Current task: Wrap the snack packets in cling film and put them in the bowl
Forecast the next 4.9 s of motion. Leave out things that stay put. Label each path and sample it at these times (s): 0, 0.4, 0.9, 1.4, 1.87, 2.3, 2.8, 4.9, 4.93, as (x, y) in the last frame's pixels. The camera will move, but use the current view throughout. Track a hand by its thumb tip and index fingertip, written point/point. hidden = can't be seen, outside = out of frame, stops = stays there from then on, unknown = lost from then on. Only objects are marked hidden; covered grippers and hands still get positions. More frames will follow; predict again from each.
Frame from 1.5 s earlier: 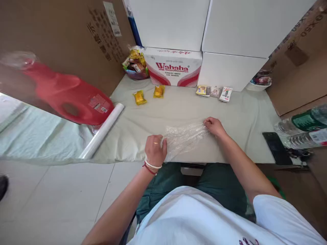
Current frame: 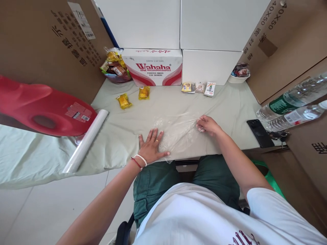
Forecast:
clear cling film sheet: (180, 135) (180, 137) (176, 137) (176, 138) (176, 138) (176, 138) (176, 138) (185, 128) (185, 129)
yellow snack packet: (144, 93) (144, 93) (144, 93) (144, 93) (146, 94) (170, 129) (174, 131) (174, 127) (175, 127)
left hand: (168, 150)/(162, 132) (165, 131)/(163, 123) (166, 134)/(159, 123) (165, 136)/(159, 124) (164, 136)/(159, 123) (161, 134)/(157, 123) (153, 136)/(157, 126) (172, 128)/(170, 125) (174, 130)/(172, 126)
right hand: (195, 121)/(200, 121) (196, 129)/(198, 126) (189, 129)/(185, 125) (162, 99)/(165, 96) (147, 99)/(149, 92) (178, 132)/(167, 126) (189, 153)/(184, 145) unknown

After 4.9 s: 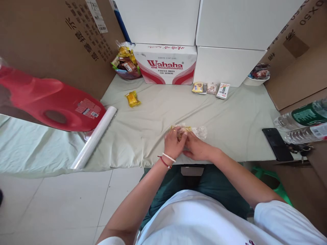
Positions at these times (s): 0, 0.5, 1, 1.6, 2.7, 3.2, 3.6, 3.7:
yellow snack packet: (184, 130) (183, 132) (182, 128) (211, 85) (208, 87) stops
yellow snack packet: (133, 99) (133, 99) (133, 99) (133, 99) (159, 93) stops
pink plastic bowl: (128, 71) (128, 71) (128, 71) (128, 71) (128, 71) (128, 71) (125, 78) (126, 88)
pile of assorted snack packets: (126, 60) (126, 60) (126, 60) (126, 60) (126, 60) (125, 61) (123, 70) (123, 80)
left hand: (183, 133)/(181, 129) (185, 143)/(187, 132) (166, 153)/(169, 145) (157, 145)/(156, 140) (159, 96)/(153, 90) (137, 77)/(132, 71) (135, 82)/(129, 79) (131, 94)/(129, 95)

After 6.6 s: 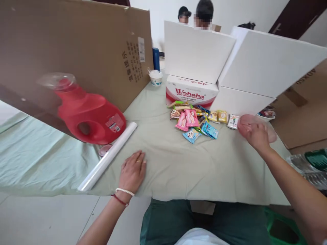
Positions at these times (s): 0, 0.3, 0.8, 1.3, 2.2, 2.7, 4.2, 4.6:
white paper cup: (156, 78) (156, 78) (152, 74) (148, 77) (201, 155) (216, 169) (173, 145) (173, 145)
wad of crumpled cling film: (156, 73) (156, 73) (152, 71) (147, 75) (204, 154) (227, 178) (225, 130) (226, 128)
right hand: (246, 129)/(243, 124) (184, 102)/(182, 103) (148, 82)/(150, 81) (147, 85)/(144, 87) (215, 170)/(206, 162) (218, 178)/(211, 164) (234, 133)/(233, 128) (233, 126)/(233, 126)

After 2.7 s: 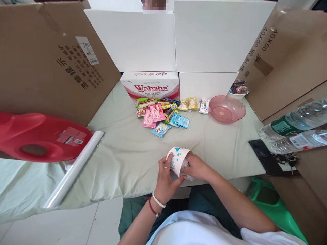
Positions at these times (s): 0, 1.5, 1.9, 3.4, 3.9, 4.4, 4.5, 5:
yellow snack packet: (193, 103) (193, 103) (193, 103) (193, 103) (193, 103) (204, 99) (207, 98) (201, 126)
white paper cup: (179, 161) (135, 146) stops
wad of crumpled cling film: (188, 168) (195, 118) (194, 116) (197, 117) (196, 118) (199, 116) (200, 116) (197, 119)
pale pink snack packet: hidden hidden hidden hidden hidden hidden (216, 95) (209, 124)
left hand: (183, 175)/(171, 153) (119, 153)/(118, 151) (194, 138)/(200, 129) (198, 134)/(201, 127) (198, 134)/(202, 127) (198, 133)/(201, 127) (198, 133)/(202, 127) (197, 130)/(195, 126)
right hand: (182, 170)/(177, 157) (203, 120)/(205, 114) (205, 112)/(207, 112) (209, 97)/(209, 97) (193, 102)/(195, 103) unknown

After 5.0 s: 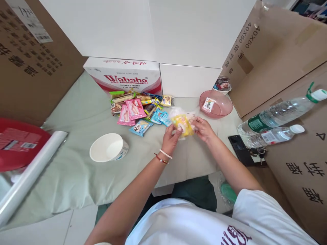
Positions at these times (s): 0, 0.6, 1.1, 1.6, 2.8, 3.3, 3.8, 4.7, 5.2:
yellow snack packet: (182, 125) (169, 139) (168, 138) (165, 140) (214, 109) (209, 111) stops
pale pink snack packet: (192, 122) (188, 133) (227, 101) (213, 103) hidden hidden hidden hidden hidden
yellow and white snack packet: (167, 101) (167, 101) (167, 101) (167, 101) (167, 101) (167, 101) (166, 100) (212, 98) (206, 100)
left hand: (179, 129)/(178, 124) (171, 138)/(167, 131) (172, 139)/(169, 133) (167, 141)/(166, 135) (181, 134)/(186, 125) stops
right hand: (190, 121)/(193, 122) (190, 133)/(192, 132) (225, 99)/(225, 101) (211, 101)/(209, 102) (209, 107)/(213, 106) unknown

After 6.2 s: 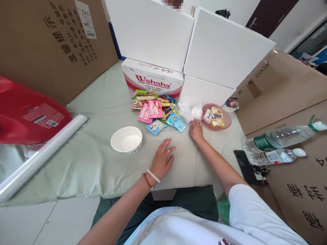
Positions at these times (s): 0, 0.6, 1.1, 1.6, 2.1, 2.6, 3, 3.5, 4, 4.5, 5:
crinkled cling film sheet: hidden hidden (192, 108) (183, 180) (174, 173) (179, 167) (174, 172) (173, 172) (179, 166) (177, 158) (176, 160)
left hand: (170, 155)/(177, 148) (137, 181)/(143, 176) (136, 182)/(141, 178) (179, 178)/(180, 170) (173, 173)/(170, 171) (168, 170)/(163, 167) (160, 158)/(158, 163) (145, 168)/(147, 157) (162, 163)/(162, 156) (158, 152)/(154, 152) (160, 163)/(164, 164)
right hand: (193, 126)/(189, 122) (191, 116)/(191, 113) (190, 104)/(189, 105) (189, 163)/(189, 167) (186, 155)/(180, 160) (183, 161)/(183, 161) (185, 162)/(183, 161) (193, 155)/(189, 154) (195, 155)/(192, 154) (195, 157)/(195, 154) (189, 167)/(182, 168)

